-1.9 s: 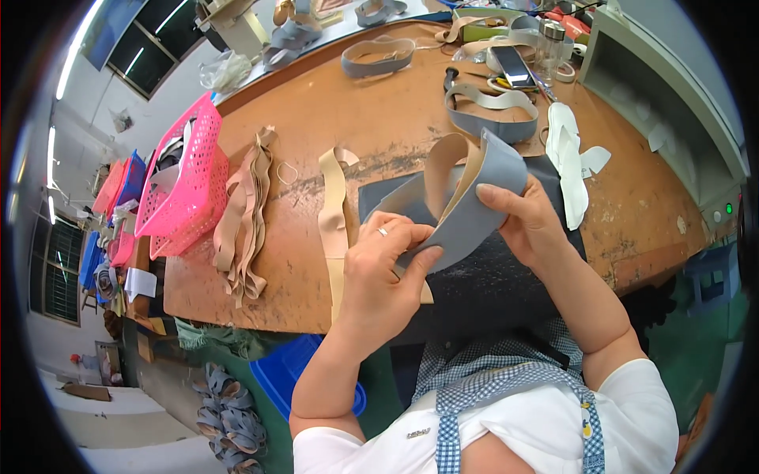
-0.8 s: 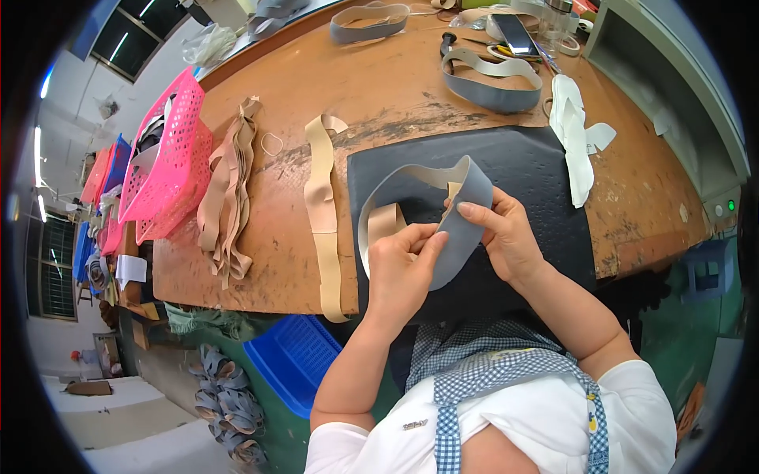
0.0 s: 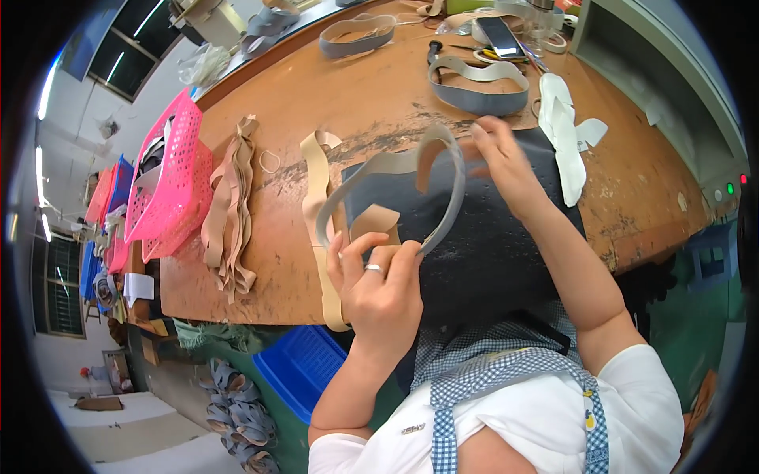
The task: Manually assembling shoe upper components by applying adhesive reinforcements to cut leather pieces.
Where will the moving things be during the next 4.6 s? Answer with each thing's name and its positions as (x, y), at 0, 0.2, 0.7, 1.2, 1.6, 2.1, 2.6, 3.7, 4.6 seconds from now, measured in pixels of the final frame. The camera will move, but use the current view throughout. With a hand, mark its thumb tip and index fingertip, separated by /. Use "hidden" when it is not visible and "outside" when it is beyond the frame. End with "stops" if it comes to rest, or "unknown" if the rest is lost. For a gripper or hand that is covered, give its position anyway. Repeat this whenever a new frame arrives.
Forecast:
gray leather shoe upper loop: (397, 190) (405, 204) (439, 216) (429, 232) (403, 251) (408, 251) (400, 247) (420, 254) (418, 260)
beige lining strip: (397, 201) (411, 198) (466, 203) (452, 216) (437, 229) (429, 238) (424, 240) (440, 241) (438, 245)
left hand: (413, 257)/(412, 247) (432, 260)/(434, 247) (412, 256)/(410, 232) (418, 260)/(427, 243) (417, 283)/(420, 254) (415, 312)/(406, 276) (416, 290)/(407, 274) (419, 289)/(414, 278) (403, 289)/(400, 279)
right hand: (470, 143)/(465, 132) (449, 265)/(428, 211) (466, 279)/(476, 260) (460, 292)/(468, 266) (451, 297)/(457, 256) (449, 307)/(452, 282) (441, 304)/(452, 293) (455, 293)/(465, 288) (435, 297)/(446, 293)

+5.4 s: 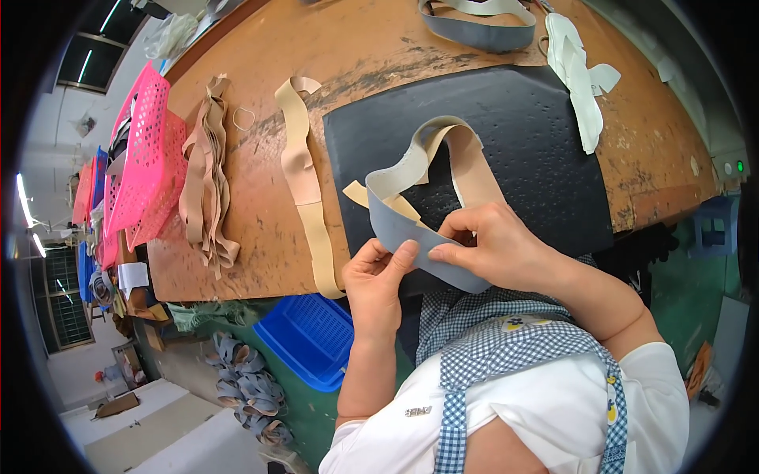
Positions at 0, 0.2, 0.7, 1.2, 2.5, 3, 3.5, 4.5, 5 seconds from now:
gray leather shoe upper loop: (427, 213) (424, 214) (431, 213) (355, 137) (438, 224) (427, 222) (430, 218) (456, 197) (469, 194)
beige lining strip: (448, 184) (448, 181) (448, 167) (376, 158) (438, 242) (441, 243) (444, 240) (484, 215) (492, 211)
left hand: (406, 241)/(404, 240) (394, 234)/(395, 236) (404, 230)/(400, 227) (361, 149)/(346, 121) (483, 275)/(500, 248) (458, 274)/(469, 236) (466, 269)/(478, 222) (510, 279)/(507, 215) (521, 272)/(513, 206)
right hand: (438, 256)/(444, 250) (435, 254)/(440, 248) (424, 231)/(431, 228) (498, 154)/(482, 140) (483, 249)/(481, 226) (502, 234)/(502, 214) (496, 226)/(500, 214) (528, 199)/(536, 184) (546, 195)/(552, 195)

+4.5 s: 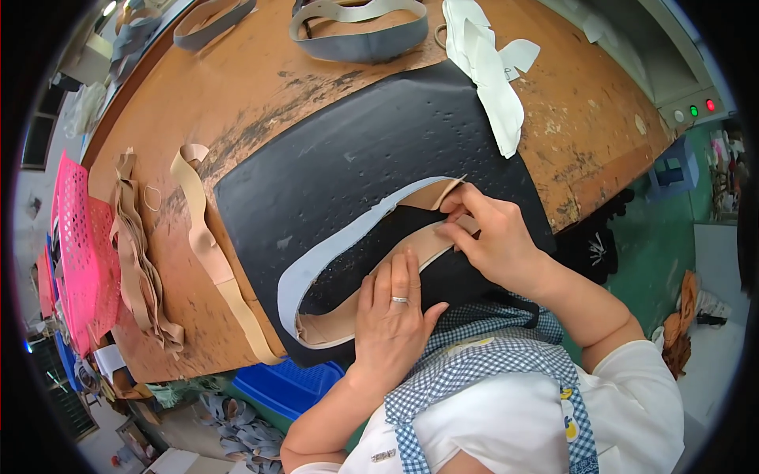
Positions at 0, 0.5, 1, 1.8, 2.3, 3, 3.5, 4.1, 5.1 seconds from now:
gray leather shoe upper loop: (362, 243) (376, 235) (379, 229) (288, 176) (373, 167) (371, 189) (378, 181) (377, 179) (375, 215)
beige lining strip: (397, 255) (405, 247) (406, 245) (364, 200) (401, 191) (396, 212) (405, 216) (404, 209) (397, 232)
left hand: (444, 309)/(422, 250) (455, 298)/(428, 237) (459, 295)/(436, 232) (305, 286)/(292, 242) (354, 289)/(363, 248) (420, 314)/(391, 256) (332, 217)/(363, 244) (373, 252)/(367, 264) (365, 292)/(363, 300)
right hand: (444, 225)/(449, 206) (464, 216)/(472, 212) (461, 205)/(478, 205) (368, 111)/(360, 96) (420, 215)/(396, 195) (401, 259)/(389, 224) (406, 283)/(392, 236) (403, 285)/(388, 229) (409, 300)/(383, 246)

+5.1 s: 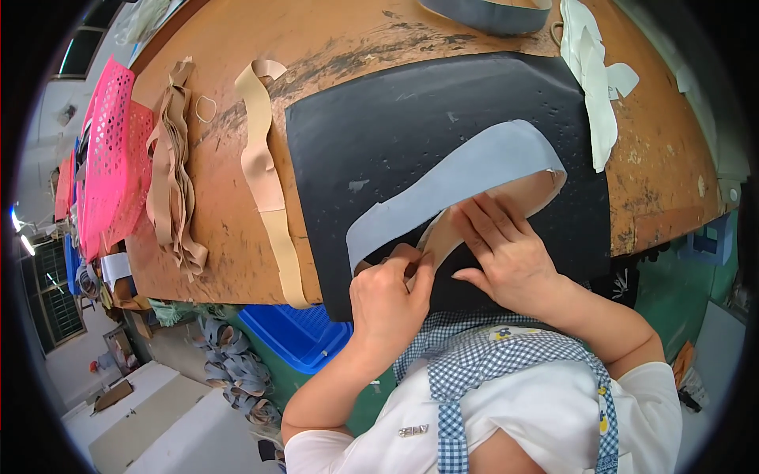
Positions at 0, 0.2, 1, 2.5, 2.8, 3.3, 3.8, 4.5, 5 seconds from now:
gray leather shoe upper loop: (457, 184) (457, 188) (455, 204) (457, 201) (450, 190) (444, 172) (444, 186) (461, 202) (462, 209)
beige lining strip: (474, 207) (475, 215) (470, 236) (464, 232) (470, 215) (461, 191) (448, 147) (462, 215) (459, 220)
left hand: (425, 259)/(420, 266) (422, 259)/(416, 266) (407, 272)/(404, 275) (382, 303)/(377, 298) (378, 298)/(386, 282) (397, 278)/(404, 267) (379, 256)/(383, 251) (443, 288)/(458, 274) (448, 289)/(462, 282)
right hand: (463, 279)/(457, 217) (454, 291)/(445, 227) (447, 303)/(430, 248) (446, 321)/(400, 274) (442, 297)/(421, 260) (453, 274)/(426, 244) (475, 249)/(484, 238) (483, 276)/(479, 266) (481, 280)/(477, 273)

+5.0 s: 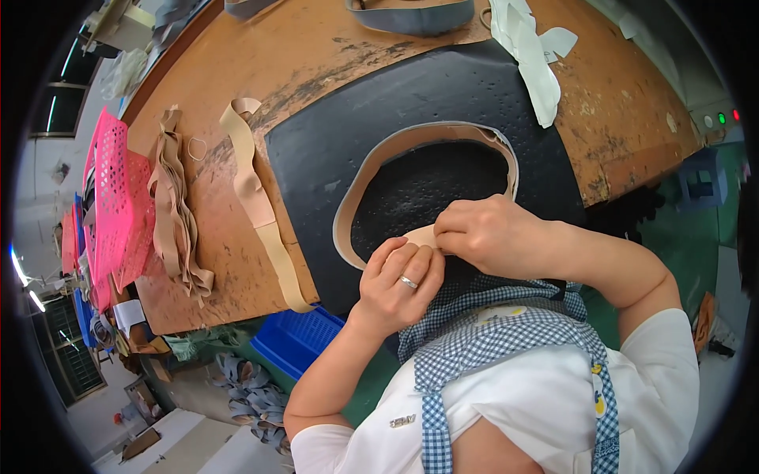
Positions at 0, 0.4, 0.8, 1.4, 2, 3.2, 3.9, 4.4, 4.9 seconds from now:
gray leather shoe upper loop: (425, 190) (427, 187) (428, 193) (440, 203) stops
beige lining strip: (425, 199) (427, 196) (428, 204) (440, 234) (446, 237) (459, 226) (447, 234) (452, 235) (457, 235)
left hand: (429, 265)/(438, 254) (428, 264)/(434, 254) (403, 258)/(413, 242) (405, 275)/(420, 255) (430, 270)/(428, 262) (435, 263)/(430, 249) (424, 277)/(435, 260) (412, 295)/(427, 272) (419, 298)/(442, 265)
right hand: (458, 251)/(452, 244) (443, 235)/(446, 224) (457, 257)/(440, 234) (468, 273)/(441, 255) (479, 261)/(469, 247) (469, 272)/(460, 258) (467, 261)/(455, 247) (483, 269)/(468, 257) (509, 185)/(508, 151)

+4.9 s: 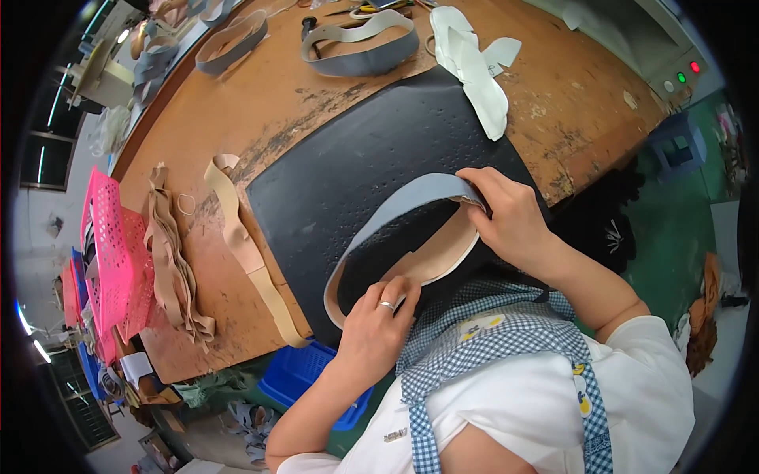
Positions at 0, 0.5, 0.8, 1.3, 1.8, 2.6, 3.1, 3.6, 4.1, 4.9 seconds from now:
gray leather shoe upper loop: (406, 237) (402, 292) (412, 294) (401, 291) (400, 294) (411, 269) (211, 48) (222, 42) stops
beige lining strip: (427, 258) (388, 275) (398, 275) (389, 275) (386, 274) (412, 279) hidden hidden hidden hidden
beige lining strip: (242, 246) (242, 246) (242, 246) (242, 246) (242, 246) (242, 246) (242, 246) (258, 241) (341, 226) (434, 176)
gray leather shoe upper loop: (359, 46) (359, 46) (359, 46) (359, 46) (359, 46) (359, 46) (359, 46) (359, 46) (359, 46) (357, 73)
left hand: (404, 321)/(419, 288) (368, 241)/(357, 233) (377, 245)/(370, 237) (369, 242)/(363, 243) (372, 239)/(363, 246) (362, 218)/(355, 212) (191, 110)/(169, 111) (239, 231)/(243, 232) (329, 195)/(332, 195) (342, 111)/(336, 97)
right hand: (469, 204)/(462, 173) (408, 221)/(415, 220) (406, 234)/(419, 231) (393, 227)/(400, 225) (378, 230)/(379, 225) (439, 163)/(432, 180) (456, 187)/(451, 185) (374, 249)/(366, 249) (371, 187)/(358, 206) (418, 175)/(402, 176)

